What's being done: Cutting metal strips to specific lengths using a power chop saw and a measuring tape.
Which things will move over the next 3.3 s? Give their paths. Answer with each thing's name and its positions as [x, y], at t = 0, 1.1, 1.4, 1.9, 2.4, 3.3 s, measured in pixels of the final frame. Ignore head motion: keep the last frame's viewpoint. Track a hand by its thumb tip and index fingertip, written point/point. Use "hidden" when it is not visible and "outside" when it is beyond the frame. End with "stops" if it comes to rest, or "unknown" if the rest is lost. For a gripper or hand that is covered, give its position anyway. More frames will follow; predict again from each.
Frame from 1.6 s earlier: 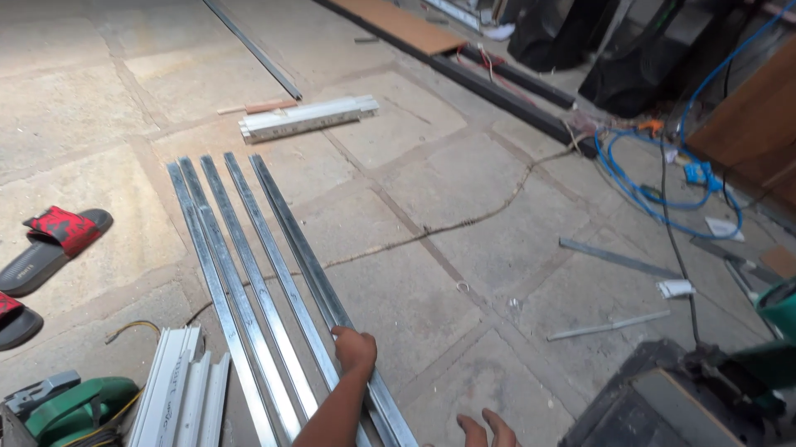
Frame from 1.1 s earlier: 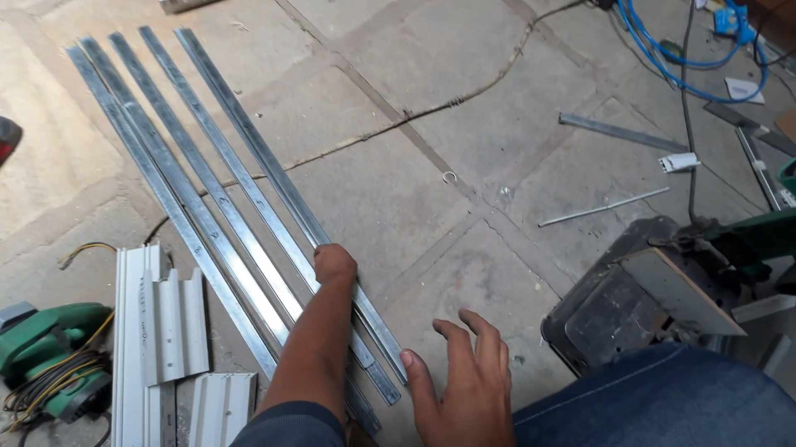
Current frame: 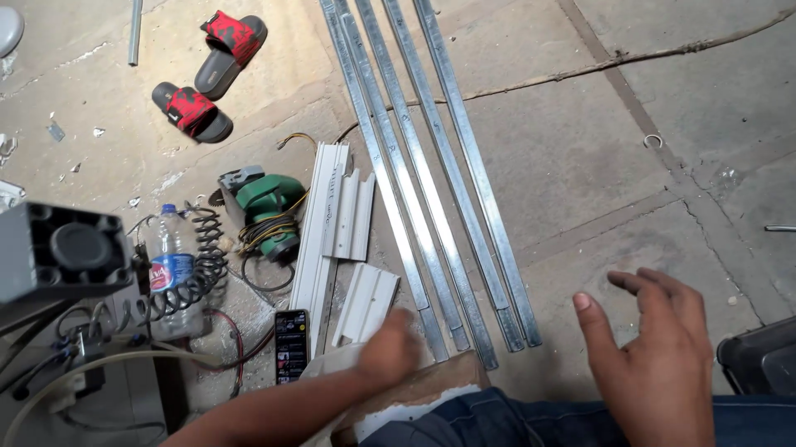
black smartphone: [291, 346] [276, 332] [277, 330] [285, 329] [285, 327] [289, 324]
left hand: [413, 342]/[400, 317] [268, 355]/[260, 334] [268, 359]/[260, 332] [269, 356]/[262, 329] [280, 356]/[277, 322] [280, 357]/[282, 322]
right hand: [579, 299]/[615, 280] [568, 286]/[609, 280] [567, 286]/[608, 280] [579, 290]/[620, 284] [586, 295]/[629, 287] [597, 298]/[639, 291]

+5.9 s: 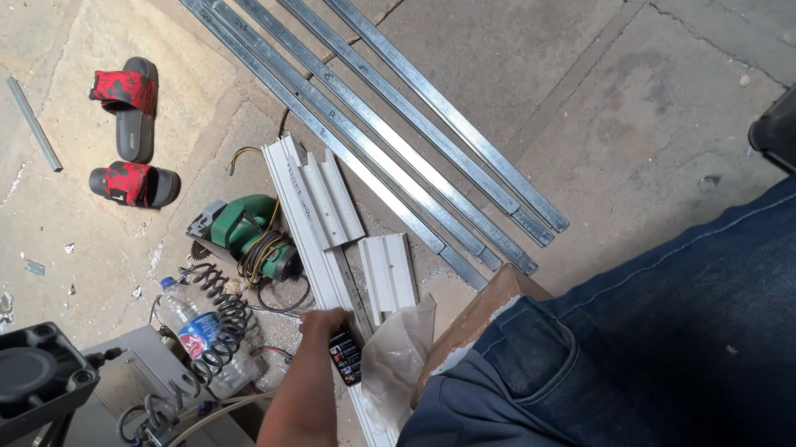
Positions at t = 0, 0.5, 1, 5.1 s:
black smartphone: [345, 351] [342, 352] [350, 336] hidden
left hand: [349, 314]/[310, 322] [348, 311]/[345, 321] [358, 302]/[357, 301] unknown

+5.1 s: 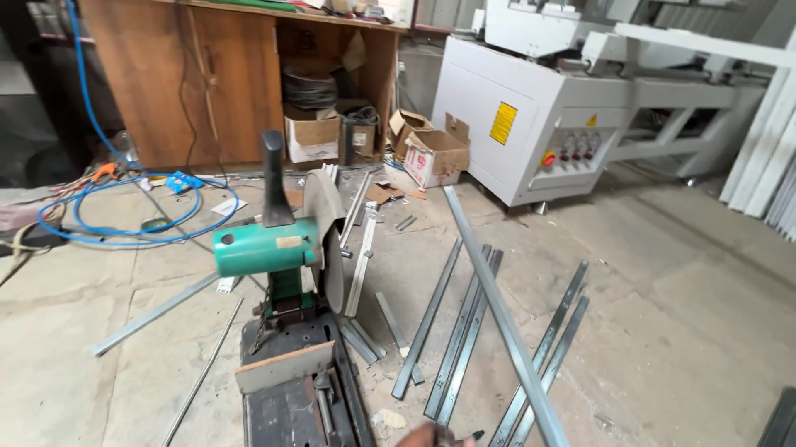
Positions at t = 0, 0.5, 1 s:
galvanized metal channel strip: hidden [431, 376] [432, 405]

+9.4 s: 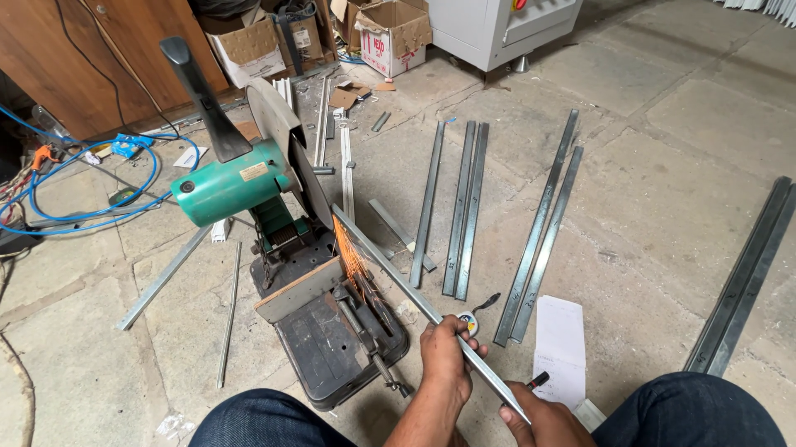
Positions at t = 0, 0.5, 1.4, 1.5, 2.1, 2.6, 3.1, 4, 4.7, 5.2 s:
galvanized metal channel strip: [433, 314] [432, 314] [432, 314] [431, 313] [429, 312] [427, 311] [428, 312] [428, 309] [435, 297] [436, 299]
left hand: [459, 323]/[458, 323] [460, 323]/[458, 323] [459, 322]/[459, 323] [458, 321]/[458, 322] [457, 322]/[459, 324] [456, 321]/[457, 324] [455, 321]/[456, 323] [455, 317]/[455, 320] [451, 292]/[457, 295] [448, 296]/[458, 301]
right hand: [505, 404]/[500, 389] [504, 405]/[500, 388] [505, 404]/[499, 388] [505, 403]/[499, 388] [504, 408]/[502, 387] [502, 407]/[501, 384] [498, 404]/[499, 382] [497, 403]/[496, 379] [516, 387]/[513, 374] [509, 385]/[509, 370]

